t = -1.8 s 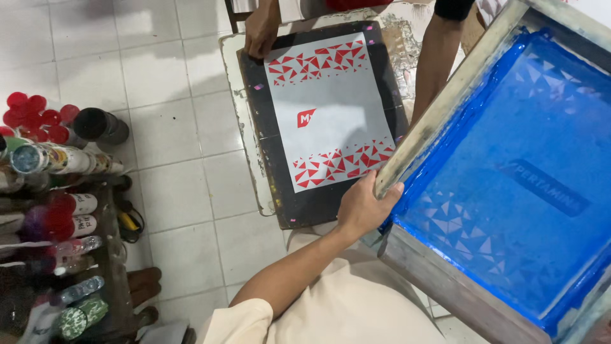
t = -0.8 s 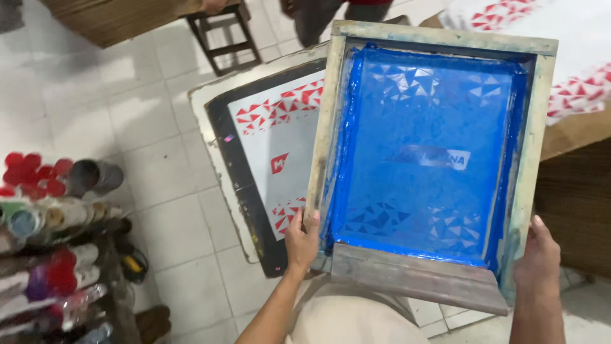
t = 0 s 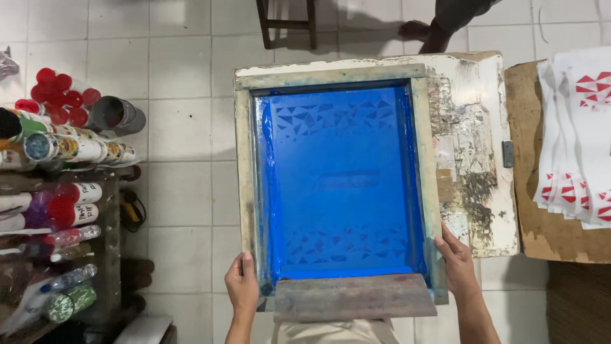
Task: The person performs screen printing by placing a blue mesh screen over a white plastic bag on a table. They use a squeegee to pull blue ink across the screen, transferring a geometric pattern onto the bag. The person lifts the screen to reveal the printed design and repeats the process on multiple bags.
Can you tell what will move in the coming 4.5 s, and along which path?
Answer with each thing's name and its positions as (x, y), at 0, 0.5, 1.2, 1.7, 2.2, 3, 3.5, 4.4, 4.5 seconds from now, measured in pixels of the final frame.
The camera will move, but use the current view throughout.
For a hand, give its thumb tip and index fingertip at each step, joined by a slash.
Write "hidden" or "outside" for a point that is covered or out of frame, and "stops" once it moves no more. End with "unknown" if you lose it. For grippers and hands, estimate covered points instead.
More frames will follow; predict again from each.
left hand: (247, 259)/(253, 274) (249, 256)/(256, 271) (249, 255)/(257, 260) (250, 261)/(250, 252) (251, 258)/(249, 250) (250, 249)/(260, 251) (252, 248)/(258, 261) stops
right hand: (438, 245)/(440, 226) (439, 241)/(438, 223) (433, 240)/(434, 223) (433, 235)/(435, 219) (428, 234)/(432, 217) (429, 239)/(432, 222) stops

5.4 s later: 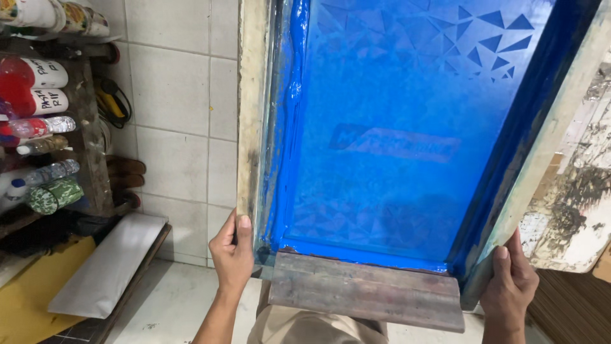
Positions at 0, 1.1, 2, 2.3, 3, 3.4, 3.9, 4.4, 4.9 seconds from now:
left hand: (246, 224)/(256, 234) (248, 223)/(255, 213) (242, 224)/(250, 232) (242, 224)/(249, 236) (242, 224)/(247, 218) (246, 224)/(247, 244) (247, 227)/(245, 210) stops

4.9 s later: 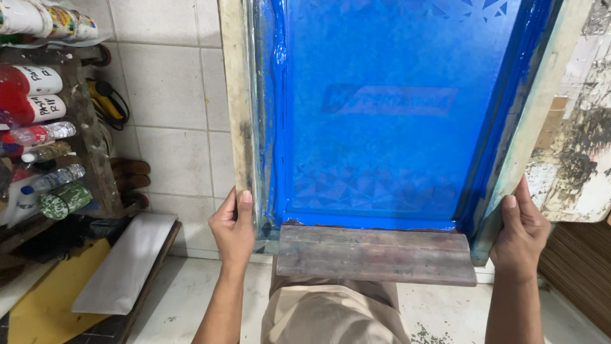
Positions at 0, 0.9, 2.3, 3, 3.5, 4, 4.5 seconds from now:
wooden screen printing frame with blue mesh: (390, 96) (388, 100) (393, 101) (387, 80) (388, 83) (396, 110) (385, 127)
wooden squeegee: (375, 255) (375, 255) (375, 255) (375, 255) (375, 255) (375, 253) (393, 203)
left hand: (248, 199)/(250, 184) (246, 197)/(245, 221) (249, 197)/(246, 221) (416, 113)/(369, 27) (398, 118)/(365, 33) (227, 223)/(227, 243) (300, 282)/(226, 225)
right hand: (510, 204)/(523, 181) (508, 204)/(522, 183) (513, 204)/(523, 182) (515, 204)/(530, 179) (514, 204)/(527, 178) (363, 309)/(373, 268) (382, 238)/(383, 222)

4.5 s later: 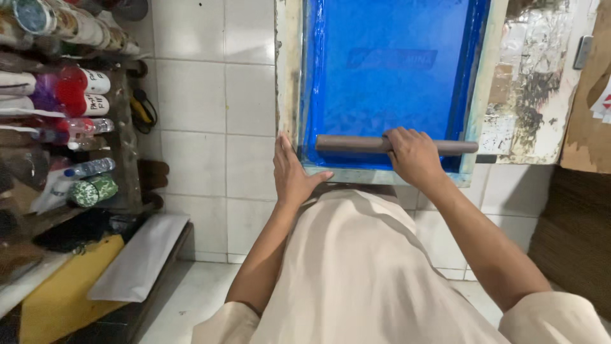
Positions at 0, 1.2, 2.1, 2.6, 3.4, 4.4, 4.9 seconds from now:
wooden screen printing frame with blue mesh: (391, 62) (389, 46) (390, 44) (392, 61) (392, 55) stops
wooden squeegee: (396, 145) (332, 23) (360, 79) (403, 145) (399, 154) outside outside
right hand: (391, 160)/(391, 146) (320, 33)/(321, 30) (350, 83)/(350, 87) (402, 156)/(400, 148) (394, 165)/(396, 161) outside outside

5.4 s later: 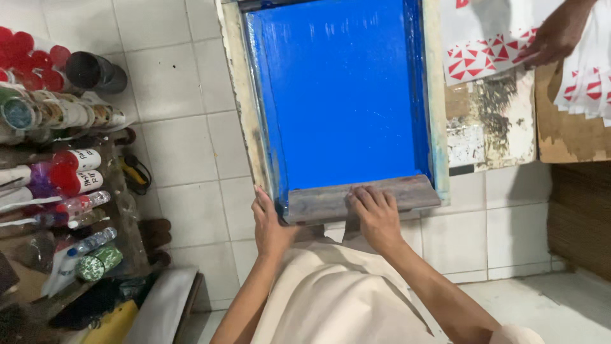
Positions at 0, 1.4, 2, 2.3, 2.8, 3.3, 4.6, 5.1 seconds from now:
wooden screen printing frame with blue mesh: (339, 100) (278, 85) (356, 116) (345, 112) (342, 113) (346, 119) (334, 105) (271, 82)
clear spray bottle with purple trigger: hidden hidden (415, 218) (443, 307) outside outside (409, 187) hidden
left hand: (304, 231)/(256, 191) (177, 174)/(173, 175) (303, 222)/(263, 194) (296, 225)/(260, 193) (299, 224)/(261, 193) (294, 230)/(260, 195) (286, 215)/(256, 183) (168, 185)/(168, 194)
right hand: (360, 210)/(349, 202) (384, 155)/(378, 159) (422, 219)/(418, 220) (436, 297)/(446, 274) outside (386, 339)/(394, 342) (405, 188)/(406, 193) (381, 140)/(381, 142)

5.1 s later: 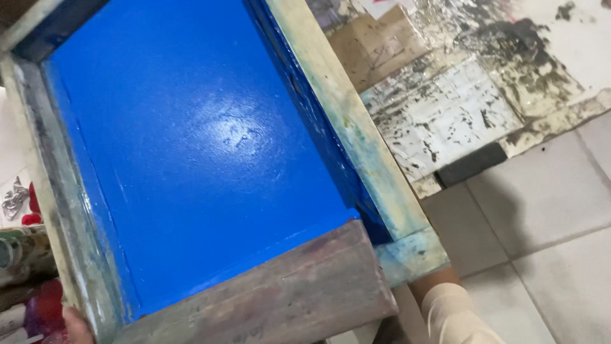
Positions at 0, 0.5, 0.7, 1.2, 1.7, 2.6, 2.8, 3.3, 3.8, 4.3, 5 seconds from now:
wooden screen printing frame with blue mesh: (205, 143) (159, 126) (115, 103) (44, 120) (36, 93) (93, 95) (99, 92) (101, 86) (68, 91) (35, 104) (25, 84)
wooden squeegee: (263, 296) (263, 296) (263, 296) (244, 234) (245, 261) outside outside outside (91, 16) (161, 218) outside
left hand: (59, 316)/(83, 322) outside/(68, 317) outside/(55, 319) outside/(16, 333) outside/(19, 324) outside/(71, 318) outside/(76, 318) outside/(73, 315) outside/(50, 318) outside/(16, 330) outside/(33, 318)
right hand: (360, 163)/(363, 166) (457, 251)/(468, 231) outside/(330, 340) (218, 287)/(197, 270) (204, 301)/(198, 298) outside outside outside (96, 17)/(82, 28) (172, 235)/(162, 236) (184, 257)/(169, 182)

